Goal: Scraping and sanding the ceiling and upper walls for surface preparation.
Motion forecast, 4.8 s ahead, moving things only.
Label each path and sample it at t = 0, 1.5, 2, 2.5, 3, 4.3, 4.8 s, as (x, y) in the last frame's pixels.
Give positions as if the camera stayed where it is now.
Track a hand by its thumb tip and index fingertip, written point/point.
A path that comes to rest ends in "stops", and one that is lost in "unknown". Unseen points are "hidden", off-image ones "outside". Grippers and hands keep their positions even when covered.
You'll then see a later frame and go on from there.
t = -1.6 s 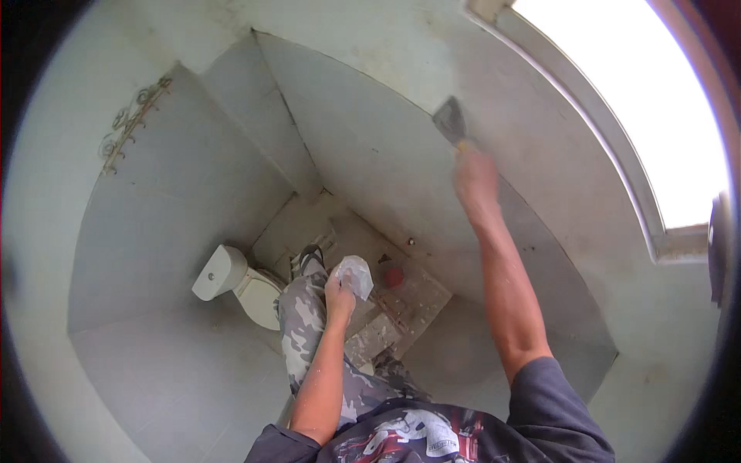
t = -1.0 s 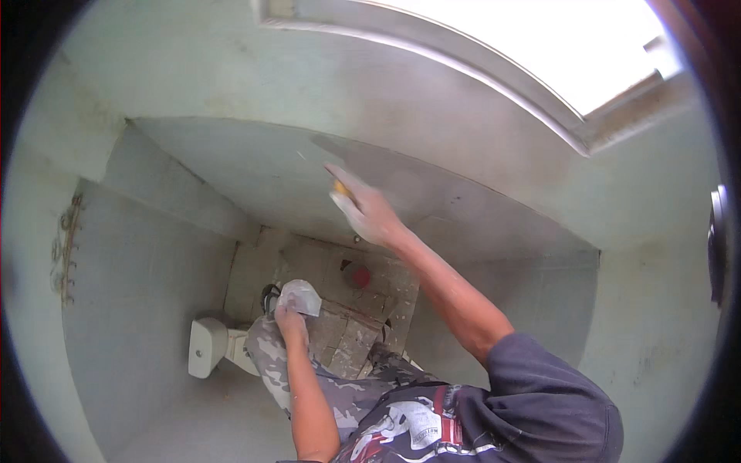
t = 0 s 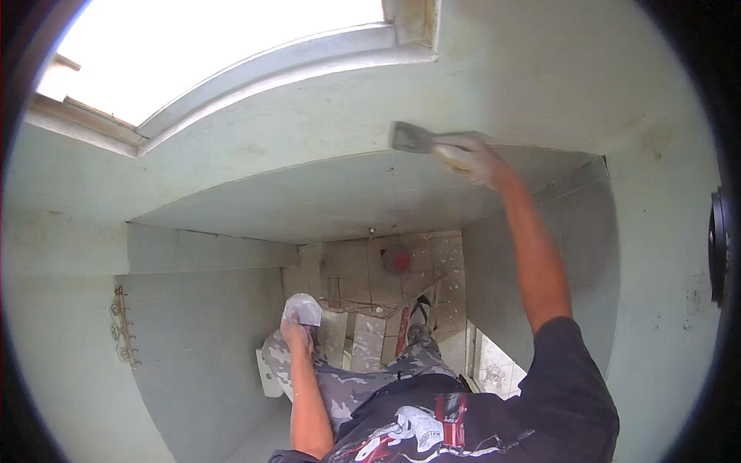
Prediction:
metal putty knife with yellow handle: (424, 142) (377, 152) (367, 142) (273, 149) (223, 157) hidden hidden
folded dusty sandpaper: (303, 309) (298, 322) (305, 315) (294, 309) (279, 318) (159, 178) (156, 173)
left hand: (293, 311)/(294, 306) (287, 323)/(289, 317) (295, 318)/(298, 310) (281, 315)/(288, 308) (267, 327)/(274, 318) (164, 173)/(160, 172) (163, 162)/(156, 164)
right hand: (442, 149)/(433, 151) (393, 155)/(393, 156) (377, 151)/(377, 153) (280, 151)/(290, 148) (232, 160)/(241, 156) unknown

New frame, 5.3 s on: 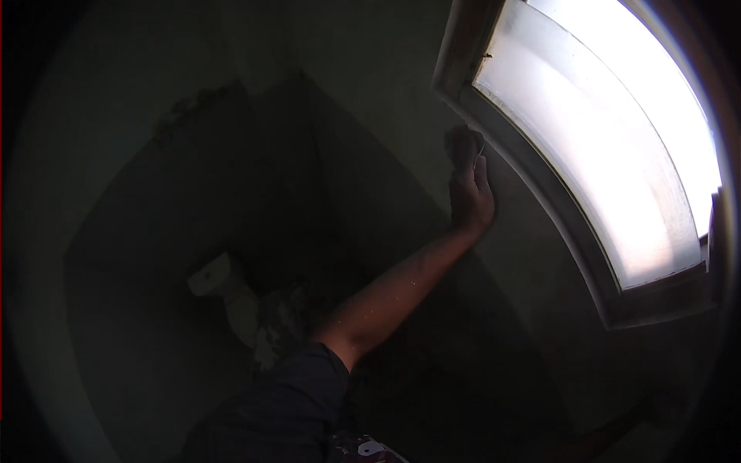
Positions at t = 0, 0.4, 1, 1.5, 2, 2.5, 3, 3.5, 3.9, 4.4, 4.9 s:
metal putty knife with yellow handle: (626, 362) (577, 348) (561, 310) (513, 212) (450, 143) (485, 191) (465, 170) (459, 186) (497, 258) (481, 236) (469, 217)
folded dusty sandpaper: (465, 142) (452, 134) (404, 87) (417, 105) (393, 100) (354, 156) (363, 186) (355, 193) (317, 246) (318, 278) (313, 277)
left hand: (478, 156)/(466, 130) (470, 150)/(460, 127) (417, 93)/(405, 80) (429, 112)/(423, 110) (396, 108)/(398, 106) (344, 152)/(353, 151) (353, 181)/(361, 182) (345, 189)/(351, 187) (311, 242)/(319, 240) (312, 272)/(314, 276) (310, 272)/(314, 277)

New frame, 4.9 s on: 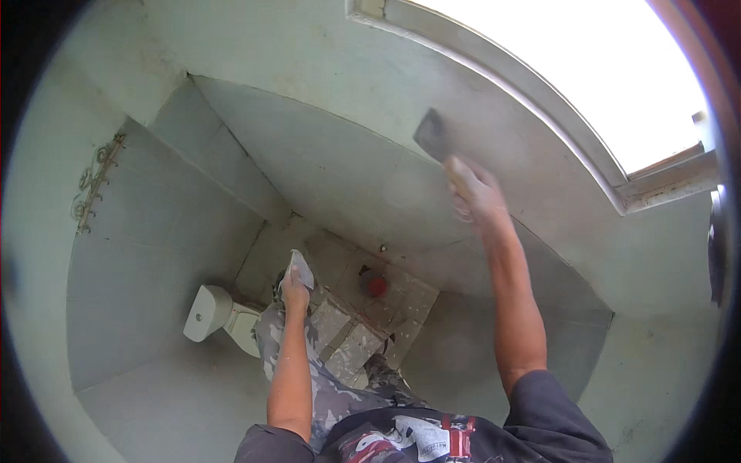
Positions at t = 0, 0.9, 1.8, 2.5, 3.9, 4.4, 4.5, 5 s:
metal putty knife with yellow handle: (439, 146) (395, 143) (322, 107) (339, 114) (311, 99) (316, 102) (293, 98) (311, 95)
right hand: (464, 167)/(456, 165) (406, 155)/(399, 155) (329, 115)/(326, 117) (341, 122)/(338, 135) (311, 109)/(312, 112) (318, 110)/(322, 113) (301, 109)/(306, 109) (318, 108)/(324, 107)

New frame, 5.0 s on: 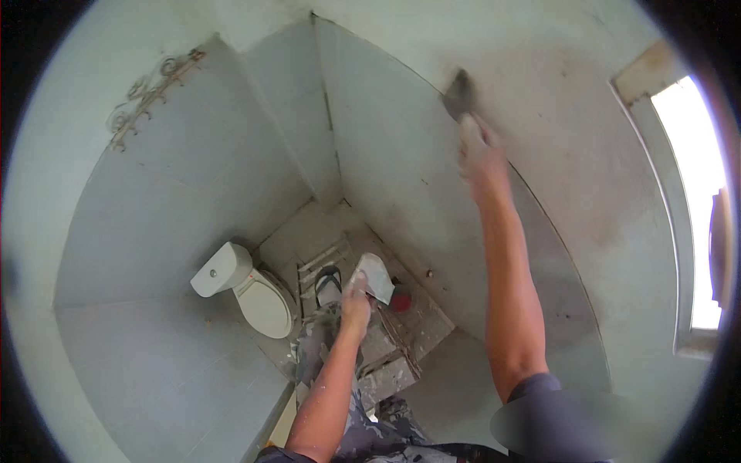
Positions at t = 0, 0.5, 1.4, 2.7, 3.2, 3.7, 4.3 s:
metal putty knife with yellow handle: (462, 105) (454, 112) (532, 375) (508, 394) (500, 392) hidden hidden
folded dusty sandpaper: (374, 277) (376, 282) (429, 68) (440, 77) (495, 120) (492, 109) (423, 35)
left hand: (361, 273)/(370, 275) (355, 276)/(370, 281) (444, 78)/(422, 66) (462, 88)/(436, 76) (512, 141)/(491, 109) (506, 128)/(487, 97) (456, 55)/(428, 36)
right hand: (470, 125)/(466, 124) (461, 126)/(459, 121) (528, 390)/(530, 380) (503, 404)/(507, 397) (498, 401)/(501, 394) (486, 406)/(489, 402) (486, 402)/(488, 399)

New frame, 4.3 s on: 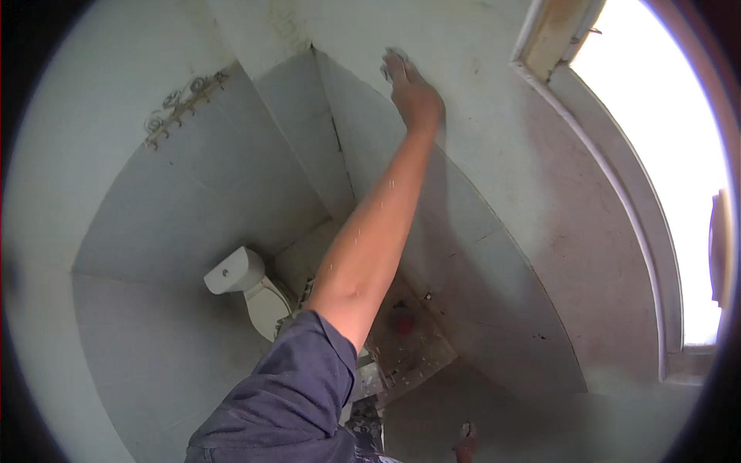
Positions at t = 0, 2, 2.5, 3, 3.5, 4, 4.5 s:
metal putty knife with yellow handle: hidden hidden (457, 432) (457, 440) (455, 430) (439, 451) (453, 442)
folded dusty sandpaper: (395, 64) (434, 48) (407, 94) (411, 109) (448, 151) (520, 208) (536, 219)
left hand: (422, 79)/(402, 64) (452, 59)/(432, 40) (424, 101)/(403, 88) (431, 119)/(413, 109) (472, 170)/(450, 151) (543, 242)/(519, 201) (550, 250)/(536, 212)
right hand: (464, 427)/(468, 425) (457, 450)/(470, 443) (435, 451)/(453, 439) (449, 446)/(453, 445) (450, 435)/(451, 434) (432, 455)/(429, 456) (451, 448)/(452, 445)

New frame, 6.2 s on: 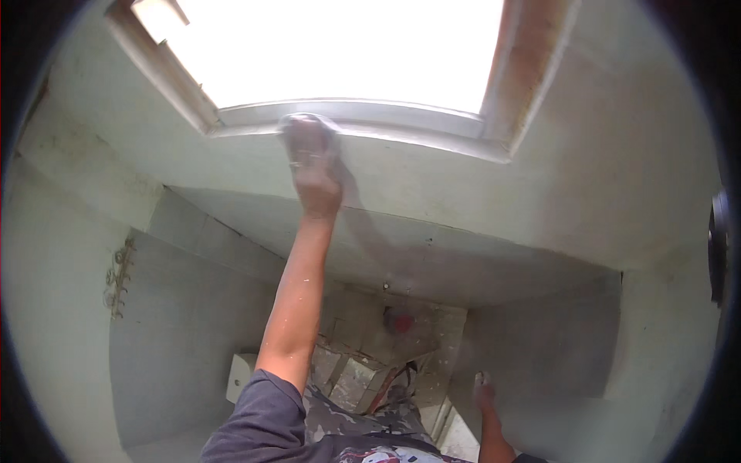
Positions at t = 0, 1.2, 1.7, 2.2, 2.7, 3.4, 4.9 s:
metal putty knife with yellow handle: (482, 374) (517, 186) (376, 144) (259, 132) (252, 130) (169, 74) (448, 324)
folded dusty sandpaper: (307, 130) (298, 301) (305, 316) (303, 318) (309, 313) (304, 320) (290, 261)
left hand: (334, 153)/(324, 123) (290, 300)/(291, 290) (296, 318)/(300, 313) (292, 321)/(302, 316) (296, 315)/(306, 311) (291, 320)/(297, 314) (290, 252)/(291, 245)
right hand: (477, 374)/(482, 372) (547, 206)/(536, 176) (403, 154)/(391, 133) (273, 132)/(273, 122) (266, 135)/(268, 124) (179, 89)/(185, 68) (455, 335)/(460, 322)

